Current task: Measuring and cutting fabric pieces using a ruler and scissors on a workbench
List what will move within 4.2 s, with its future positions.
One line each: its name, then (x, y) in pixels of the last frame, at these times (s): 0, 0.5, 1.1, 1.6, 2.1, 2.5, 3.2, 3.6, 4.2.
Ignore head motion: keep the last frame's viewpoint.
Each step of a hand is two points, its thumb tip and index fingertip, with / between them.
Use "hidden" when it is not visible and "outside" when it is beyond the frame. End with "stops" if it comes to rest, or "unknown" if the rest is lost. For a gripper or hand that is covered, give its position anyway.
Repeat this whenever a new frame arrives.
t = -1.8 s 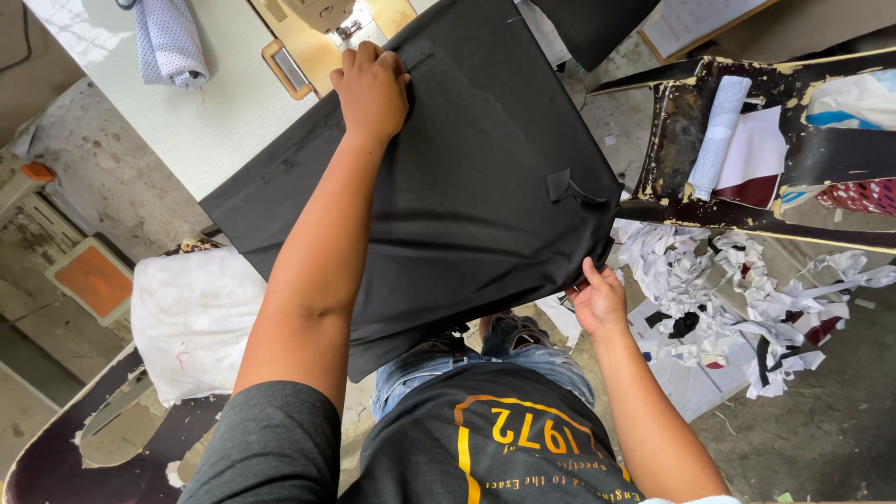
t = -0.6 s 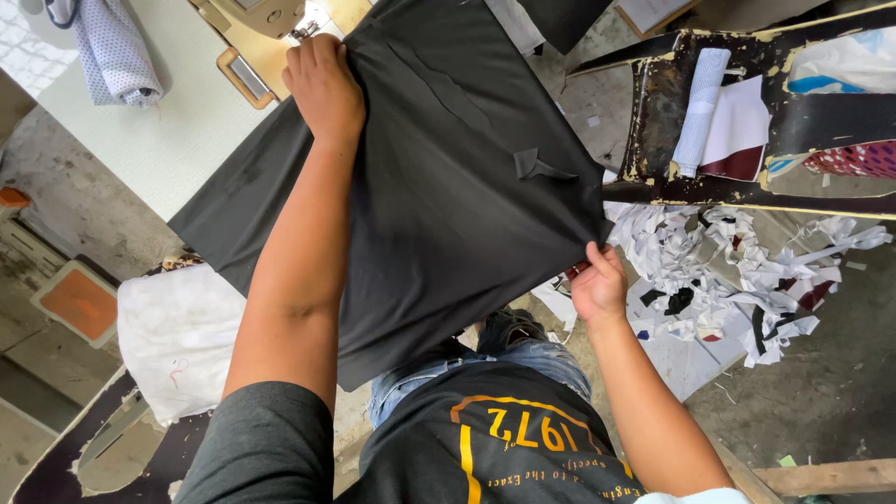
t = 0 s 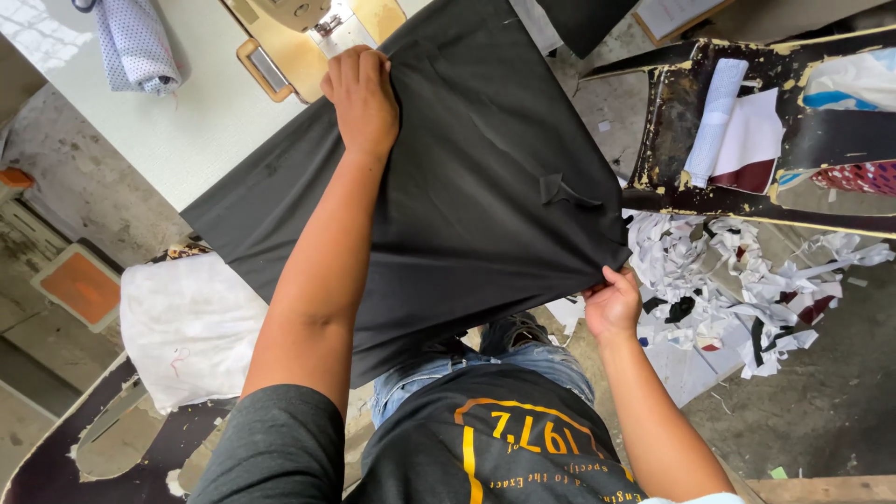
black fabric sheet: (434, 189) (435, 189) (427, 192) (405, 192) (401, 195) (407, 190) (394, 182) (386, 178) (391, 189)
left hand: (379, 64)/(382, 69) (375, 54)/(381, 60) (392, 65)/(394, 66) (242, 236)/(227, 220) (183, 215)/(170, 225) (257, 210)/(223, 188) (300, 204)/(243, 168) (402, 257)/(351, 225) (409, 250)/(359, 220)
right hand: (605, 271)/(612, 266) (597, 262)/(608, 269) (494, 144)/(519, 97) (421, 71)/(427, 64) (418, 38)/(421, 22) (388, 47)/(382, 19) (477, 180)/(463, 138) (484, 207)/(475, 153) (496, 199)/(484, 150)

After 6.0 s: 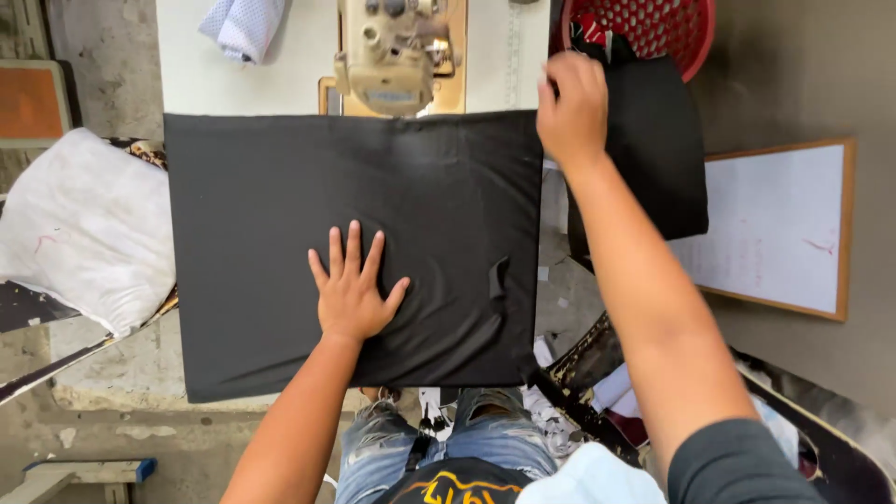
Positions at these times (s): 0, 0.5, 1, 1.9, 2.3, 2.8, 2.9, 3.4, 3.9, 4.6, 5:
metal tailor scissors: hidden outside (557, 312) (448, 501) outside (426, 496) (424, 491) (421, 462) (420, 419) (415, 341) (408, 318)
left hand: (406, 282)/(381, 234) (410, 279)/(385, 230) (417, 291)/(388, 242) (416, 388)/(417, 381) (418, 392)/(416, 378) (413, 409)/(419, 394) (410, 413)/(419, 397) (410, 411)/(420, 391) stops
right hand: (537, 78)/(538, 70) (517, 20)/(507, 21) (546, 324)/(569, 334) (445, 489)/(449, 485) (438, 491)/(446, 482) (416, 468)/(427, 476) (412, 467)/(425, 474) (411, 446)/(428, 451) (413, 408)/(432, 416) (411, 337)/(430, 344) (407, 304)/(426, 316)

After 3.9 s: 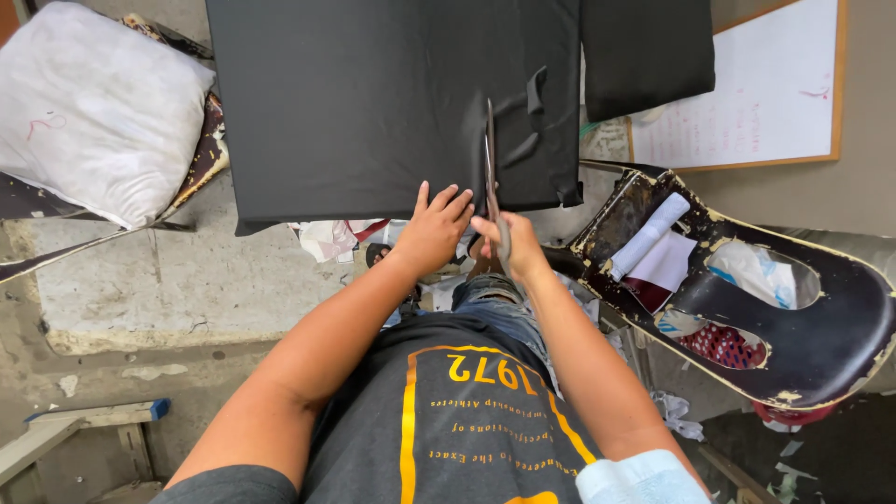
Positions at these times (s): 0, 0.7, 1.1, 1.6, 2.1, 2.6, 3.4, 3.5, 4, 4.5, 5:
black fabric sheet: (392, 105) (392, 105) (392, 105) (392, 105) (392, 105) (392, 105) (392, 105) (392, 105) (359, 87) (377, 72) (395, 37)
metal tailor scissors: (493, 189) (488, 102) (486, 67) (488, 22) outside (512, 9) outside outside outside stops
narrow black fabric strip: hidden (541, 51) (541, 51) (541, 51) (541, 51) (536, 74) hidden hidden hidden hidden hidden
left hand: (460, 226)/(472, 207) (462, 230)/(469, 210) (462, 229)/(468, 209) (458, 227)/(470, 208) (458, 224)/(469, 205) (459, 226)/(470, 205) (478, 224)/(474, 213) (481, 226)/(476, 214) (487, 232)/(480, 214) (541, 228)/(534, 208) (403, 132)/(376, 91)
right hand: (468, 220)/(485, 233) (464, 144)/(480, 156) (462, 100)/(477, 119) (465, 54)/(483, 76) (459, 20)/(481, 41) (486, 49)/(511, 54) outside outside outside outside (472, 45)/outside

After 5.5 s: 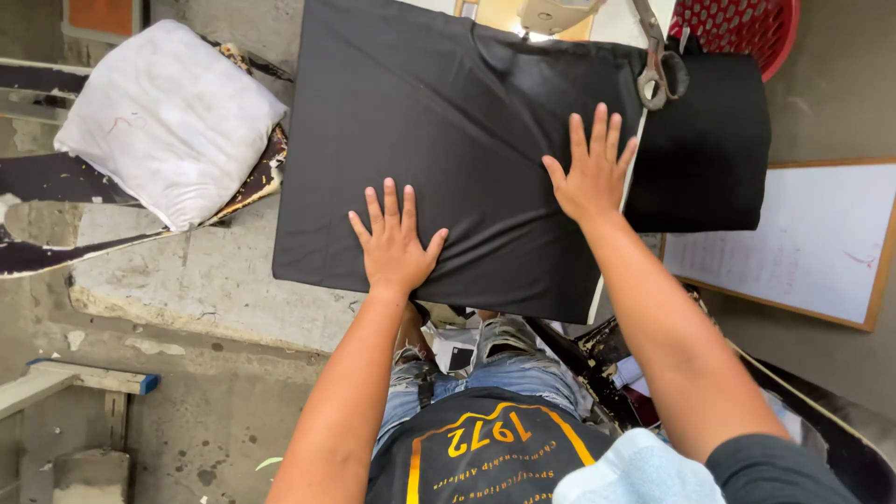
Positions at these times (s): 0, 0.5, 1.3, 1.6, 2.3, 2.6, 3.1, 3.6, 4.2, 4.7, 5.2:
wooden ruler: hidden hidden hidden hidden outside outside outside (571, 188) (566, 198) (564, 262) (539, 316)
left hand: (444, 234)/(409, 189) (443, 243)/(407, 199) (496, 189)/(472, 142) (494, 185)/(474, 138) (489, 187)/(469, 142) (490, 188)/(469, 142) (493, 182)/(474, 135) (494, 187)/(474, 140) (444, 209)/(439, 189) (450, 258)/(433, 212) (447, 260)/(430, 214)
right hand: (545, 159)/(576, 114) (548, 230)/(583, 191) (576, 243)/(605, 210) (660, 32)/(673, 27) outside outside (716, 5)/outside (581, 235)/(599, 209) (551, 228)/(585, 197) (563, 287)/(579, 290) (559, 322)/(560, 312)

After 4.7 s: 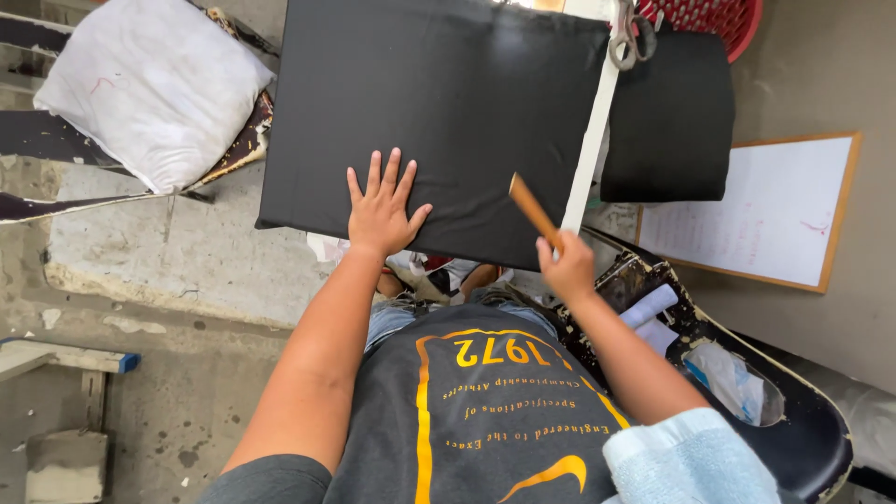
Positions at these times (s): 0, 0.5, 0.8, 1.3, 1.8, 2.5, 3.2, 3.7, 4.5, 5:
black fabric sheet: (431, 126) (431, 126) (431, 126) (431, 126) (438, 129) (407, 193) (404, 166) (407, 163) (415, 151) (430, 147)
wooden ruler: (539, 217) (516, 269) (515, 277) (533, 272) (536, 276) (590, 276) (560, 62) (557, 80) (510, 148) (546, 151)
left hand: (430, 207)/(414, 162) (427, 208)/(411, 165) (426, 208)/(410, 164) (410, 201)/(390, 160) (251, 208)/(242, 215) (176, 261)/(180, 264) (225, 121)/(214, 132) (232, 99)/(218, 109) (332, 140)/(300, 98) (372, 133)/(341, 88)
right hand: (538, 241)/(553, 243) (535, 275)/(535, 265) (538, 278)/(530, 266) (561, 270)/(540, 259) (566, 283)/(550, 274) (596, 299)/(586, 297) (568, 119)/(561, 110) (565, 106)/(567, 104) (523, 157)/(528, 132) (552, 158)/(560, 135)

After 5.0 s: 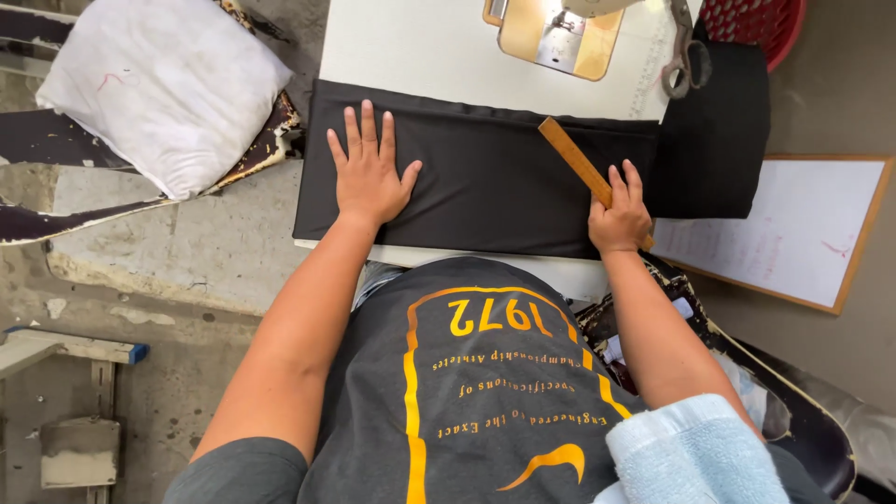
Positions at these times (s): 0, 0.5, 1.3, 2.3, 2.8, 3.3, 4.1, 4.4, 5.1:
wooden ruler: (594, 181) (592, 181) (556, 214) (527, 185) (527, 185) (527, 185) (527, 185) (527, 185) hidden
left hand: (419, 163)/(388, 115) (380, 130)/(375, 103) (451, 248)/(446, 201) (523, 235)/(503, 214) (549, 232)/(529, 221) (510, 312)/(498, 306) (594, 251)/(585, 244) (518, 344)/(516, 338) (461, 496)/(461, 492)
right hand: (599, 189)/(610, 166) (597, 191)/(611, 167) (550, 240)/(576, 215) (605, 222)/(613, 190) (713, 30)/(719, 25) outside (635, 301)/(632, 296) (660, 353)/(654, 359) (501, 485)/(493, 469)

